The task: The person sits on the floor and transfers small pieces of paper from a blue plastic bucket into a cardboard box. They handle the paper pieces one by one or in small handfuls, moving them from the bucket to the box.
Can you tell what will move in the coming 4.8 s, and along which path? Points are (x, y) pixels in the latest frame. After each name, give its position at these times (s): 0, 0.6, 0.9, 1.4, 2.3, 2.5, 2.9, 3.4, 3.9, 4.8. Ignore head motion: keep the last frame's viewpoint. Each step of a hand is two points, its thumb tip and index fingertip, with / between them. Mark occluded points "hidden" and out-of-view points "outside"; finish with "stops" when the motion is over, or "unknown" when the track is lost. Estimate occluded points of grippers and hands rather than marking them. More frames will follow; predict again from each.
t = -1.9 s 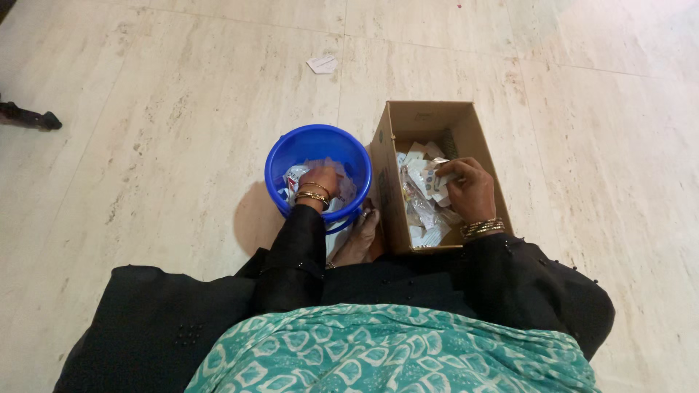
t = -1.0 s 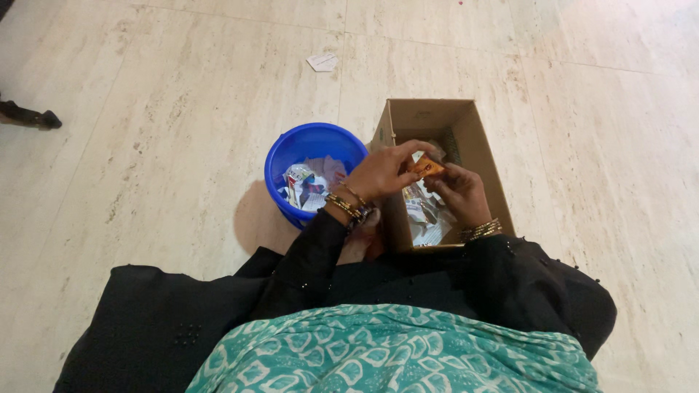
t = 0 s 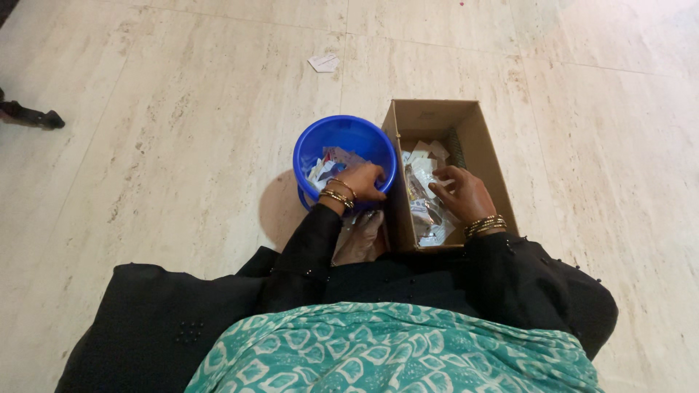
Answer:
small white paper scrap: hidden hidden hidden (359, 167) (412, 176) (415, 183) (424, 178) (444, 177) (445, 179) hidden
left hand: (381, 196)/(381, 179) (342, 200)/(343, 190) (344, 196)/(344, 192) (352, 168)/(356, 165) (408, 174)/(412, 166) (412, 185)/(414, 179) (421, 180)/(418, 176) (350, 201)/(343, 174) (368, 201)/(354, 198) (423, 170)/(422, 163)
right hand: (431, 185)/(437, 175) (431, 189)/(436, 177) (429, 189)/(434, 177) (426, 191)/(431, 178) (416, 193)/(421, 179) (420, 185)/(424, 159) (427, 181)/(426, 171) (437, 178)/(444, 171) (436, 182)/(440, 174) (420, 180)/(423, 165)

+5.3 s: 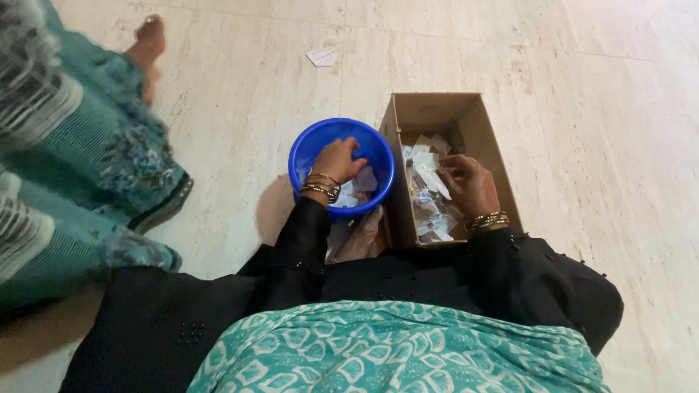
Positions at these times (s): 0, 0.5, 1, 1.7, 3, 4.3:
bunch of white printed paper scraps: hidden hidden hidden (351, 151) (344, 125) (429, 160)
left hand: (367, 162)/(358, 147) (344, 198)/(338, 186) (332, 165)/(335, 163) (350, 146)/(341, 141) (345, 125)/(334, 125) (426, 167)/(427, 154)
right hand: (439, 170)/(444, 161) (435, 174)/(440, 165) (433, 174)/(438, 165) (427, 178)/(430, 169) (423, 182)/(426, 173) (427, 175)/(435, 143)

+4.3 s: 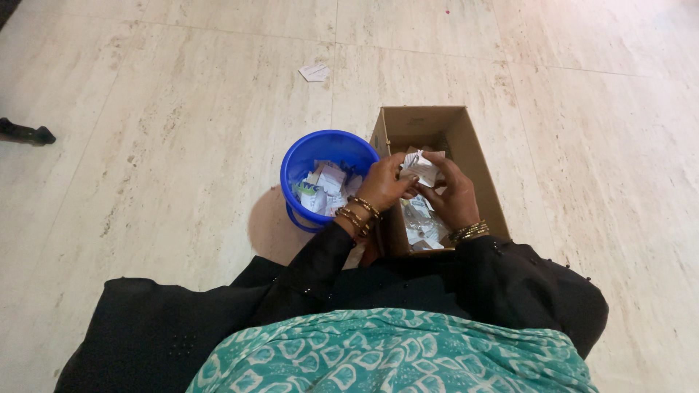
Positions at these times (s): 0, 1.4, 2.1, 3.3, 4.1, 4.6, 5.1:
bunch of white printed paper scraps: (419, 169) (421, 172) (429, 179) (435, 186) stops
left hand: (416, 177)/(417, 164) (417, 184)/(416, 180) (420, 172)/(427, 170) (466, 323)/(470, 314) (380, 235)/(380, 228) (379, 233)/(380, 223) (379, 230)/(380, 217)
right hand: (418, 184)/(425, 153) (438, 168)/(432, 168) (442, 164)/(438, 160) (436, 191)/(436, 185) (434, 190)/(434, 184) (440, 185)/(438, 177) (443, 190)/(441, 182)

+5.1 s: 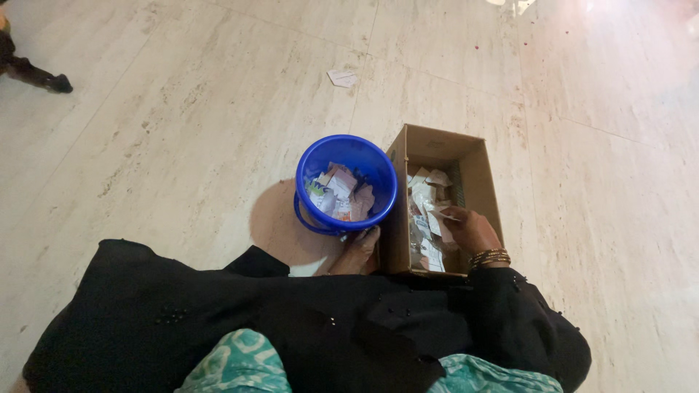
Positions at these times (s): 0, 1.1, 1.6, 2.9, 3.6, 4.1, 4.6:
blue wrapper piece: hidden hidden hidden (442, 214) (463, 213) (453, 228) (453, 228)
left hand: (376, 247)/(379, 234) (409, 179)/(395, 178) (349, 210)/(347, 198) (396, 220)/(395, 217) (362, 238)/(359, 225) (350, 235)/(344, 226) (340, 184)/(340, 182)
right hand: (447, 219)/(446, 211) (444, 232)/(457, 221) (440, 230)/(449, 220) (414, 222)/(416, 196) (460, 209)/(455, 203) (450, 221)/(450, 211) (445, 229)/(451, 221)

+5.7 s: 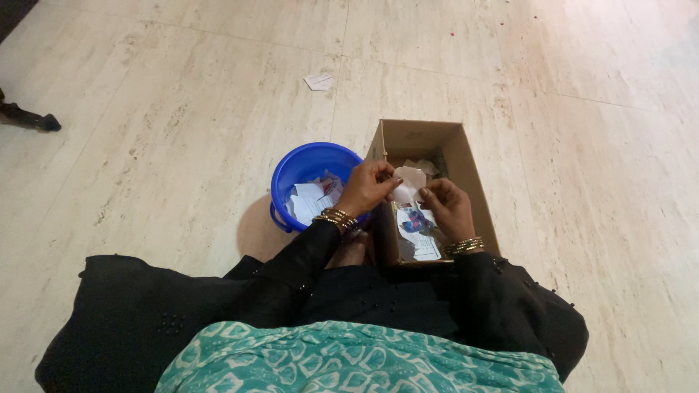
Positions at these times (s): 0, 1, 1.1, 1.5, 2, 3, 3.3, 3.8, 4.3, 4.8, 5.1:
pale translucent paper scrap: (408, 183) (437, 184) (438, 201) hidden hidden hidden hidden hidden hidden hidden hidden
small orange-brown scrap: hidden hidden hidden hidden hidden hidden hidden (415, 192) (437, 196) hidden hidden
white printed paper strip: hidden hidden hidden hidden hidden hidden hidden (397, 225) (403, 221) (408, 184) hidden
left hand: (400, 178)/(396, 181) (386, 178)/(383, 178) (363, 185)/(358, 179) (337, 212)/(339, 202) (332, 215)/(335, 208) (339, 220)/(338, 217) (338, 189)/(340, 189) (405, 205)/(403, 201) (408, 201)/(401, 197) (391, 188)/(389, 181) (343, 195)/(334, 169)
right hand: (423, 191)/(424, 190) (439, 192)/(447, 191) (432, 205)/(438, 194) (424, 211)/(433, 196) (420, 212)/(429, 198) (419, 214)/(426, 204) (416, 214)/(424, 202) (410, 201)/(412, 181) (433, 196)/(442, 187) (427, 196)/(431, 191) (442, 190)/(451, 178)

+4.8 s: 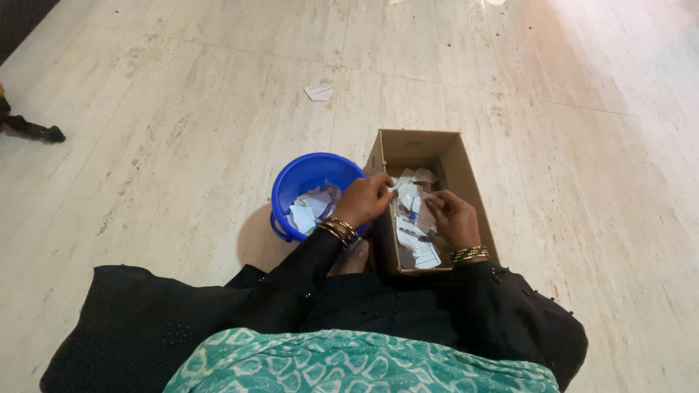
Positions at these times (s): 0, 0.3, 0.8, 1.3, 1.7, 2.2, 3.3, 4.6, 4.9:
green and white wrapper piece: hidden hidden (328, 227) (396, 203) hidden hidden hidden hidden hidden
pinkish-brown paper scrap: hidden hidden hidden (372, 185) (386, 186) (411, 215) (431, 209) (428, 210) (425, 212)
left hand: (392, 195)/(390, 188) (344, 201)/(336, 176) (317, 204)/(319, 200) (383, 193)/(383, 191) (402, 190)/(394, 172) (414, 188)/(412, 169) (343, 237)/(348, 224) (325, 206)/(325, 206) (332, 200)/(328, 196)
right hand: (428, 203)/(431, 198) (442, 197)/(451, 186) (439, 202)/(446, 196) (407, 211)/(407, 197) (433, 201)/(443, 191) (415, 212)/(410, 197) (440, 202)/(438, 196) stops

